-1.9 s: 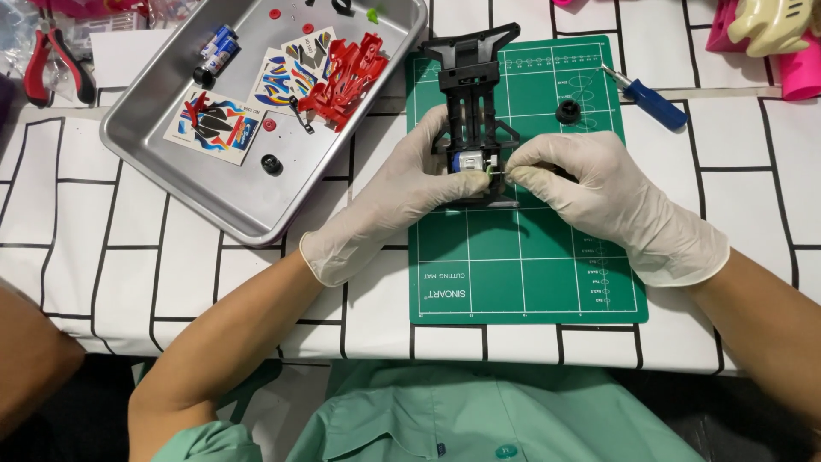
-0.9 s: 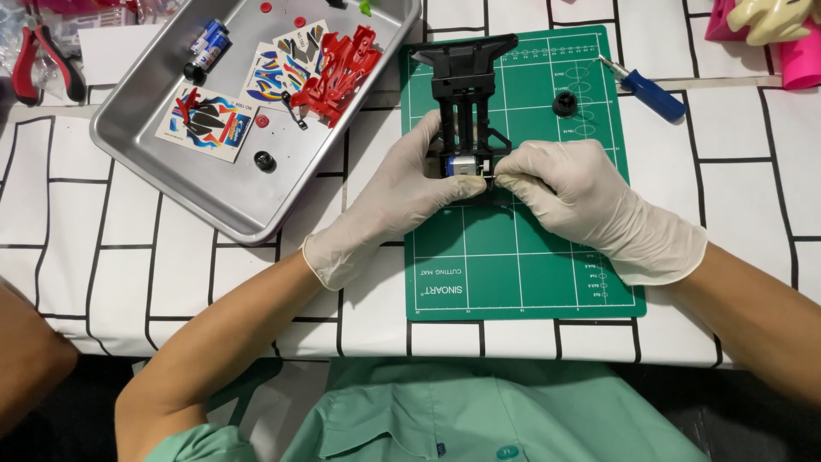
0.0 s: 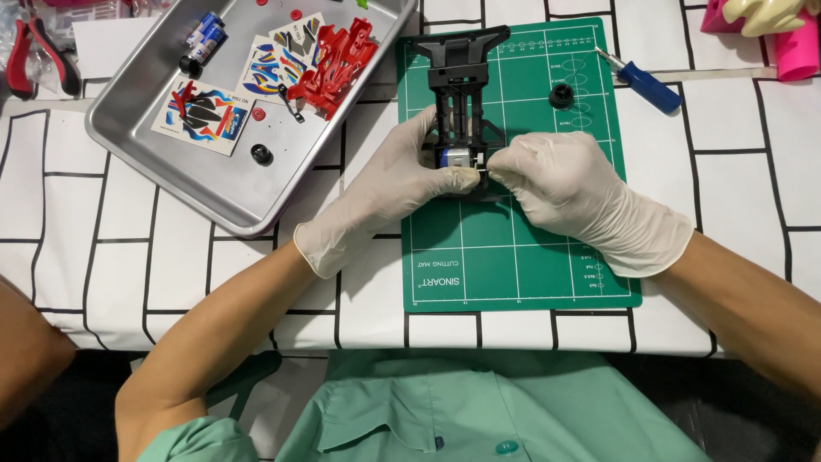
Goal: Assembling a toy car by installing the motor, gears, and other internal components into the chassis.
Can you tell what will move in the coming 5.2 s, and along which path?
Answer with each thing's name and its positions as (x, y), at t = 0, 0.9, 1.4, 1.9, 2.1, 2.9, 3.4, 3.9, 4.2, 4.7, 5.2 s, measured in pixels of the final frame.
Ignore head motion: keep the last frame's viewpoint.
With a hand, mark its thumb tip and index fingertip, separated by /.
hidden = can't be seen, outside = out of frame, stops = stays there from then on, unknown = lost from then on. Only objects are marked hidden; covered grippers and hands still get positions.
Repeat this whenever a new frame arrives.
black toy car chassis with motor: (459, 109) (459, 108) (459, 103) (449, 94) (452, 98) stops
black wheel with metal axle: (486, 171) (487, 169) (489, 162) (536, 142) (532, 149) (529, 162) (525, 156) (520, 156) (519, 146) (516, 148) (511, 154)
left hand: (488, 180)/(474, 132) (488, 176)/(478, 119) (491, 172)/(474, 118) (490, 159)/(470, 108) (492, 163)/(474, 106) (490, 167)/(474, 108) (487, 169)/(473, 114) (481, 160)/(466, 111) stops
right hand: (492, 161)/(492, 170) (494, 162)/(489, 170) (497, 155)/(500, 164) (509, 162)/(499, 137) (512, 154)/(498, 149) (509, 161)/(495, 164) (505, 174)/(497, 150) (506, 176)/(499, 153) (508, 176)/(501, 130) (506, 171)/(502, 139) (501, 178)/(501, 143)

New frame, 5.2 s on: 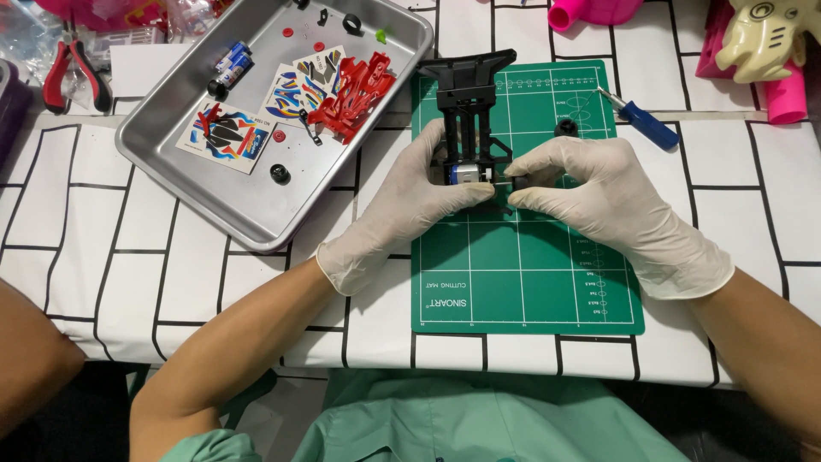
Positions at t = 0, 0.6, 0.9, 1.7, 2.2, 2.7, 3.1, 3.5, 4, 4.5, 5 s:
left hand: (495, 187)/(482, 137) (493, 184)/(480, 135) (493, 185)/(480, 137) (498, 187)/(482, 142) (501, 190)/(476, 131) (497, 189)/(467, 121) (499, 191)/(469, 127) stops
right hand: (510, 204)/(510, 171) (510, 201)/(511, 165) (508, 202)/(507, 174) (508, 203)/(509, 170) (515, 202)/(521, 167) (520, 197)/(524, 160) (520, 198)/(525, 167) (521, 200)/(528, 168) (528, 204)/(535, 170) (528, 196)/(531, 167) (525, 197)/(532, 168)

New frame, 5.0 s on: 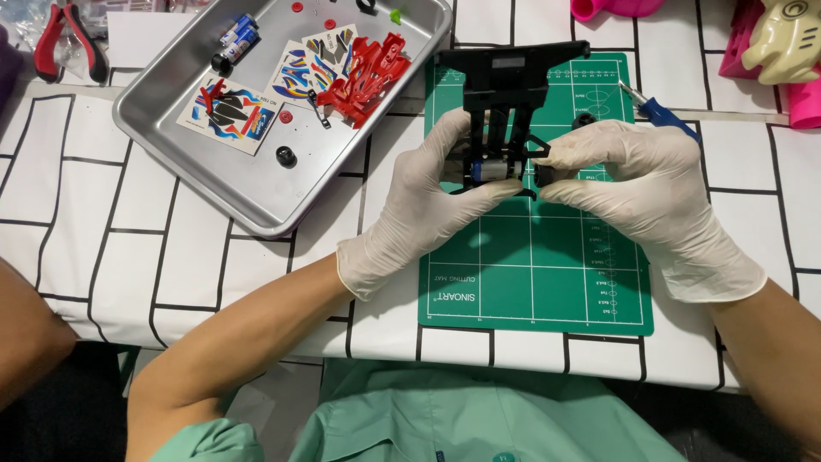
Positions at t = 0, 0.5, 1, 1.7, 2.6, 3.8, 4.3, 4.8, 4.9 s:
black toy car chassis with motor: (500, 121) (501, 120) (505, 123) (496, 116) (517, 130) (562, 100) (565, 98) (567, 95) (573, 94)
black wheel with metal axle: (543, 175) (544, 175) (537, 179) (528, 177) hidden (594, 153) stops
black wheel hub: (286, 157) (286, 157) (286, 157) (286, 157) (286, 157) hidden hidden (497, 145) (512, 164)
left hand: (519, 189)/(490, 120) (520, 186)/(490, 119) (521, 190)/(497, 118) (517, 181)/(499, 113) (534, 196)/(512, 122) (330, 134)/(299, 119) (295, 157)/(296, 149) (487, 169)/(502, 126) (505, 187)/(515, 144)
right hand: (543, 191)/(553, 162) (540, 193)/(553, 165) (534, 199)/(543, 165) (526, 195)/(535, 165) (525, 165)/(516, 107) (551, 146)/(558, 103) (553, 140)/(559, 98) (555, 137)/(562, 93) (558, 137)/(566, 91)

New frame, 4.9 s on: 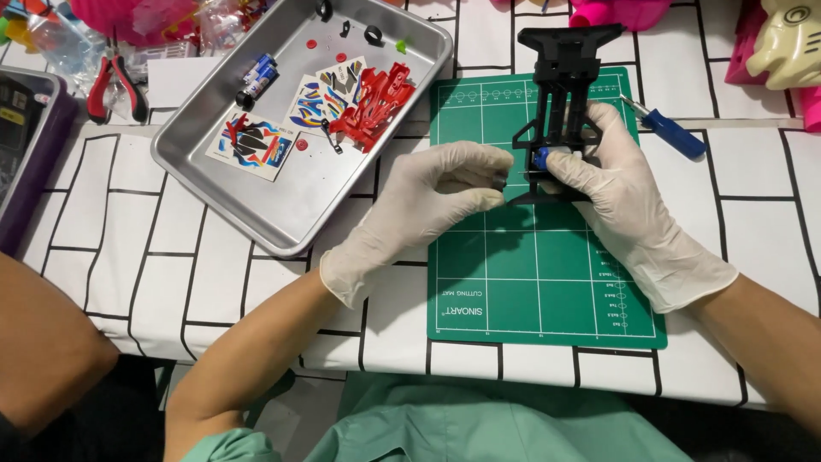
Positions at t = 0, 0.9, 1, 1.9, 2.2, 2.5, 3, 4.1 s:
black toy car chassis with motor: (562, 110) (549, 120) (550, 121) (551, 124) (548, 126) (552, 124) (555, 123) (545, 130)
black wheel with metal axle: (589, 162) (583, 172) (584, 172) (585, 176) (582, 180) (585, 178) (586, 176) (580, 184)
left hand: (499, 202)/(506, 161) (502, 197)/(504, 169) (503, 198)/(505, 170) (508, 207)/(504, 174) (508, 208)/(505, 182) (511, 211)/(507, 176) (507, 204)/(505, 177) (506, 209)/(501, 182)
right hand: (548, 152)/(558, 107) (540, 164)/(550, 120) (541, 165)/(551, 121) (540, 168)/(552, 127) (537, 174)/(554, 122) (540, 171)/(556, 123) (542, 170)/(559, 119) (534, 178)/(553, 129)

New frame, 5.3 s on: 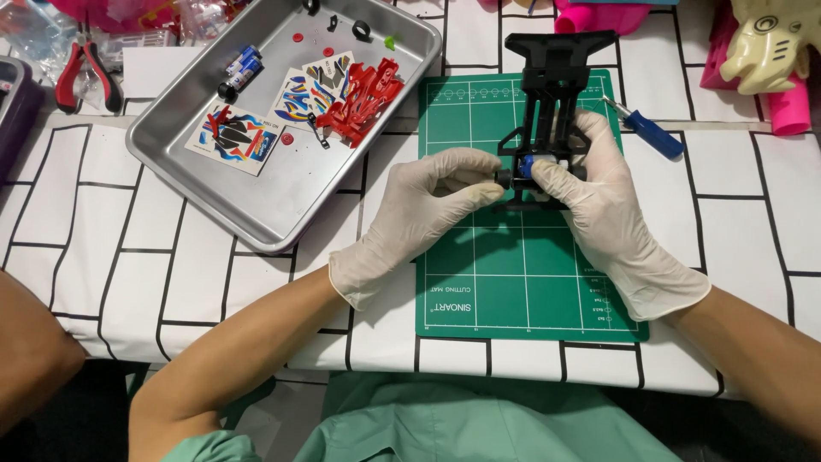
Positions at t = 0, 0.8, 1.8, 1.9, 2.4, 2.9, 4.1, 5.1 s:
black wheel with metal axle: (579, 173) (564, 182) (576, 178) stops
black rubber tire: (362, 31) (362, 31) (362, 31) (362, 31) (362, 31) hidden (483, 187) (492, 191)
left hand: (499, 197)/(497, 166) (496, 195)/(495, 171) (502, 203)/(495, 171) (502, 204)/(493, 171) (417, 91)/(418, 78) (372, 28)/(363, 28) (490, 210)/(481, 176) (494, 216)/(492, 178)
right hand: (536, 161)/(549, 119) (559, 142)/(535, 126) (506, 198)/(541, 129) (508, 194)/(543, 126) (517, 190)/(544, 121) (518, 191)/(544, 123) (510, 194)/(541, 122) (510, 197)/(537, 118)

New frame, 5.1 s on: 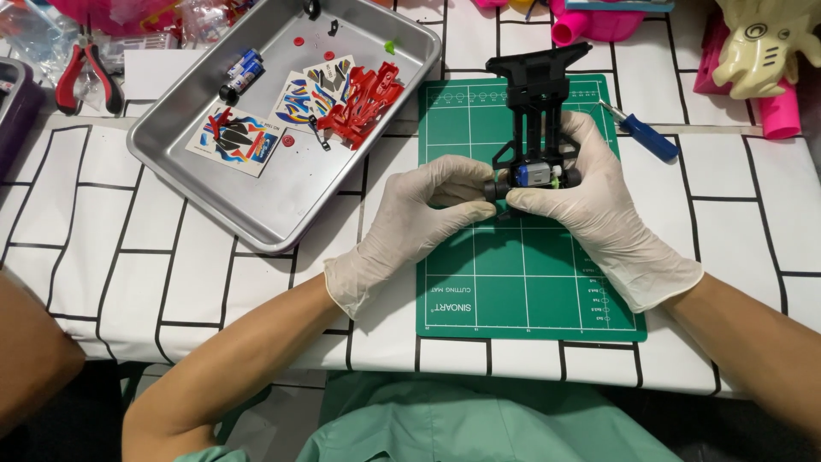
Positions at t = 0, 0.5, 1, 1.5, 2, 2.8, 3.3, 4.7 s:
black wheel with metal axle: (572, 177) (570, 181) (570, 180) (570, 183) (569, 182) (569, 184) (570, 185) (568, 193)
left hand: (493, 215)/(490, 178) (491, 215)/(492, 178) (493, 216)/(490, 182) (492, 214)/(491, 183) (488, 213)/(492, 180) (491, 216)/(491, 188) (491, 216)/(489, 183) (489, 223)/(492, 196)
right hand: (508, 197)/(534, 120) (506, 198)/(533, 123) (504, 198)/(533, 120) (505, 199)/(533, 121) (503, 200)/(531, 127) (502, 201)/(529, 127) (503, 202)/(532, 128) (499, 213)/(530, 143)

